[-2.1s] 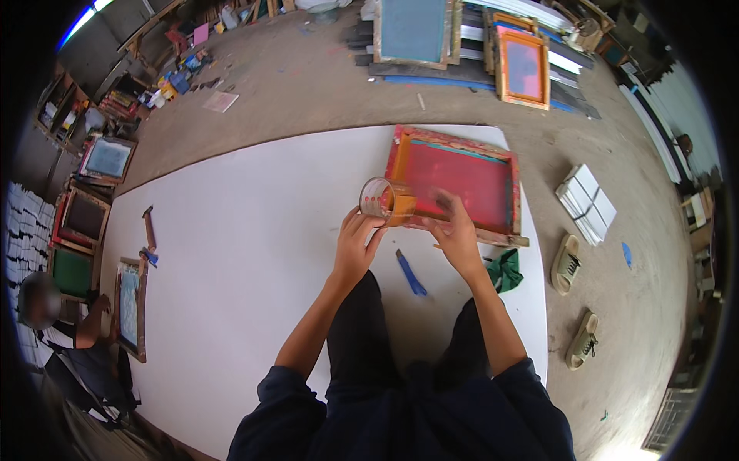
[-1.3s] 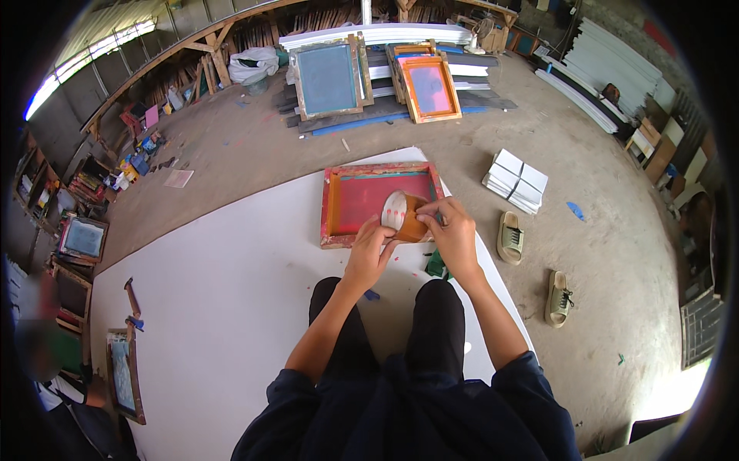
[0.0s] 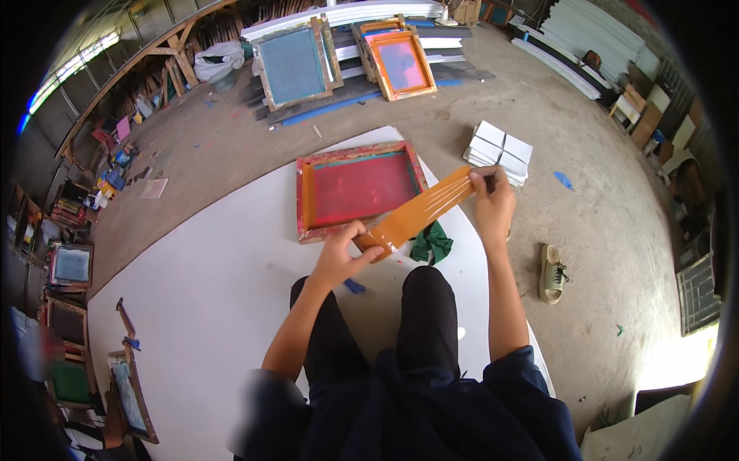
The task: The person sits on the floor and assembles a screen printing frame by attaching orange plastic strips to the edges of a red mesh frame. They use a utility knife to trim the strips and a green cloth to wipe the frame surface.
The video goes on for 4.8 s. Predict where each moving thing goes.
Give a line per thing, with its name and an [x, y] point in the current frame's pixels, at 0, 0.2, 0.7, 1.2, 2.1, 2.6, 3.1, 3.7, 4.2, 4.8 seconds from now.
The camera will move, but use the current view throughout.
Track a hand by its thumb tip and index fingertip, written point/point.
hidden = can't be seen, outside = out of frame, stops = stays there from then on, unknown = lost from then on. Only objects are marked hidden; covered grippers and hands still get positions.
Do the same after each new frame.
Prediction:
brown tape roll: [372, 241] [323, 247] [300, 229] [309, 227] [297, 228] [286, 238] [290, 241] [313, 243] [310, 245] [304, 248]
orange tape strip: [427, 206] [409, 210] [382, 212] [375, 223] [369, 231] [363, 236] [367, 232] [386, 230] [384, 231] [370, 218]
left hand: [381, 250]/[362, 241] [341, 244]/[321, 241] [313, 223]/[293, 228] [321, 225]/[304, 228] [310, 229]/[294, 227] [296, 236]/[285, 237] [304, 239]/[296, 238] [325, 240]/[312, 242] [321, 241]/[308, 248] [320, 240]/[305, 248]
right hand: [471, 172]/[473, 174] [495, 168]/[495, 169] [454, 190]/[455, 191] [431, 221]/[443, 221] [435, 222]/[454, 218] [437, 222]/[456, 220] [437, 215]/[457, 210] [451, 199]/[468, 198] [451, 199]/[469, 198] [429, 225]/[435, 222]

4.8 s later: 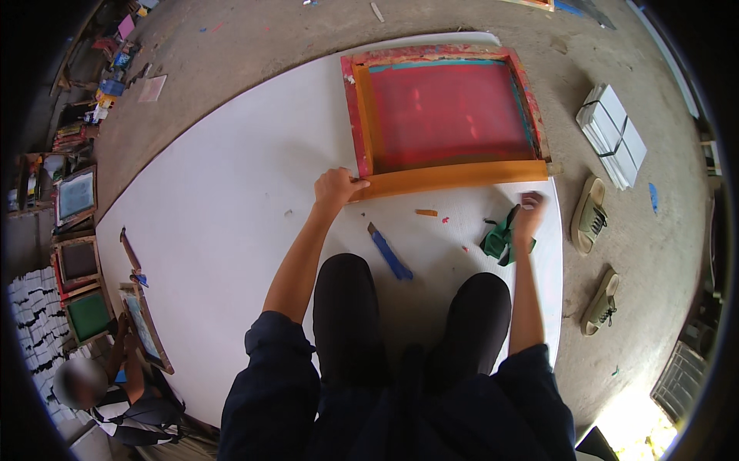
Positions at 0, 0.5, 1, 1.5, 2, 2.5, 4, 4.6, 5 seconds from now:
brown tape roll: [351, 189] [367, 185] [367, 184] [368, 185] [363, 185] [332, 179] [338, 184] stops
orange tape strip: [456, 176] [469, 175] [467, 175] [468, 175] [465, 176] [474, 175] [490, 175] [488, 196] [489, 206]
blue utility knife: [390, 254] [396, 240] [386, 191] [383, 197] [386, 241] [382, 254] stops
red screen printing frame: [445, 115] [445, 115] [445, 115] [445, 115] [445, 115] [445, 115] [463, 115] [466, 130] [469, 139]
left hand: [375, 181]/[353, 187] [385, 180]/[364, 183] [382, 177]/[366, 185] [380, 177]/[365, 182] [379, 176]/[362, 185] [350, 180]/[337, 181] [440, 186]/[434, 161] [435, 197]/[426, 190] [426, 203]/[421, 198]
right hand: [525, 201]/[533, 200] [399, 253]/[408, 237] [387, 197]/[397, 205] [383, 205]/[392, 211] [390, 245]/[402, 241] [387, 207]/[385, 177] [544, 172]/[543, 153] [544, 195]/[542, 176] [551, 200]/[549, 196]

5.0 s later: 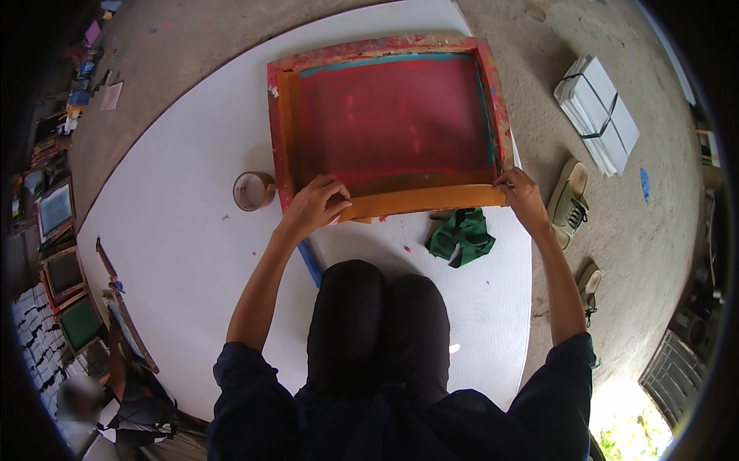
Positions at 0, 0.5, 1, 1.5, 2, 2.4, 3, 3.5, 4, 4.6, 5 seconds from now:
orange tape strip: [421, 199] [473, 195] hidden hidden outside [599, 451] [569, 453] [565, 363] [417, 176] [387, 192] [388, 190]
left hand: [348, 202]/[341, 196] [319, 202]/[319, 189] [264, 313]/[201, 299] [208, 309]/[165, 296] [180, 315]/[117, 287] [126, 287]/[122, 244] [77, 281]/[76, 254] [85, 255]/[77, 225] [233, 189]/[225, 189] [277, 196]/[268, 196] [288, 198]/[276, 198]
right hand: [501, 188]/[500, 183] [620, 203]/[617, 196] unknown

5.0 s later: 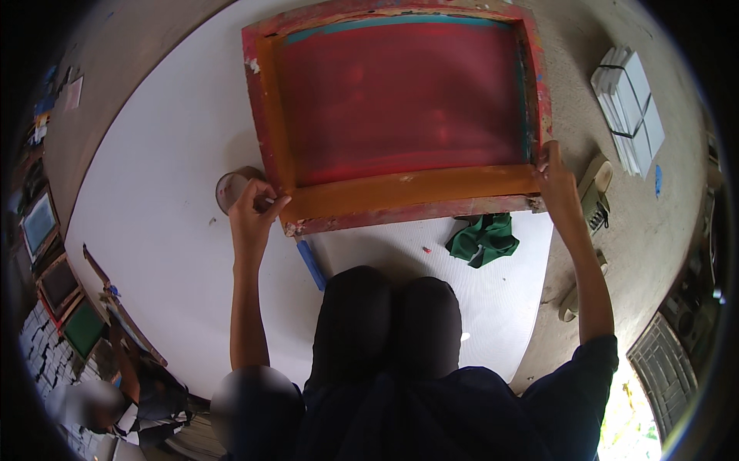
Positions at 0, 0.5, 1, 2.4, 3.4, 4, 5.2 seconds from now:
orange tape strip: [410, 188] [417, 183] [419, 189] [416, 190] [415, 187] [424, 190] [417, 193]
left hand: [286, 197]/[271, 199] [298, 189]/[282, 186] [303, 199]/[293, 196] [298, 201]/[299, 196] [297, 204]/[305, 189] [297, 202]/[303, 193] [312, 230]/[316, 205]
right hand: [539, 166]/[546, 152] [548, 158]/[548, 142] [540, 174]/[535, 152] [532, 176]/[519, 155] [526, 179]/[513, 164] [537, 173]/[527, 149] [533, 175]/[525, 159]

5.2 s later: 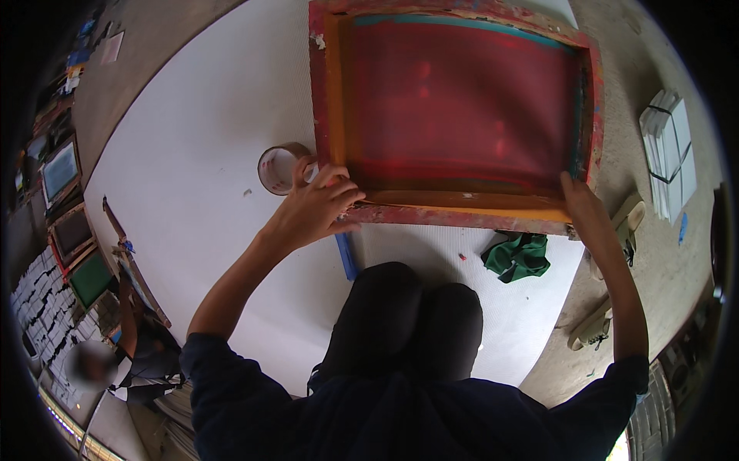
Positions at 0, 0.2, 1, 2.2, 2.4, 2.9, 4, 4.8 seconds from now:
orange tape strip: [462, 198] [461, 197] [459, 198] [464, 198] [465, 197] [466, 196] [462, 192] [447, 196]
left hand: [349, 219]/[358, 194] [341, 228]/[357, 192] [343, 226]/[341, 200] [386, 226]/[383, 195] [390, 224]/[389, 194] [410, 226]/[410, 196] [440, 229]/[440, 199] [496, 231]/[507, 202]

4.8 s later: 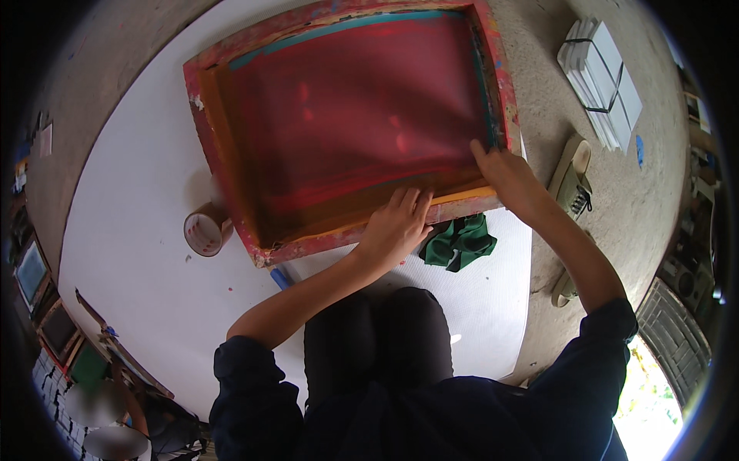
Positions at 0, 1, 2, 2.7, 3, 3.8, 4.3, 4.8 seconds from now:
orange tape strip: [367, 207] [366, 208] [382, 205] [379, 201] [387, 202] [394, 201] stops
left hand: [428, 226]/[429, 194] [451, 219]/[465, 162] [476, 207]/[498, 164] [487, 211]/[499, 156] [492, 203]/[520, 161] [495, 206]/[508, 170] [498, 202]/[505, 180] [497, 190]/[499, 177]
right hand: [496, 170]/[483, 151] [490, 177]/[478, 149] [524, 159]/[538, 152] stops

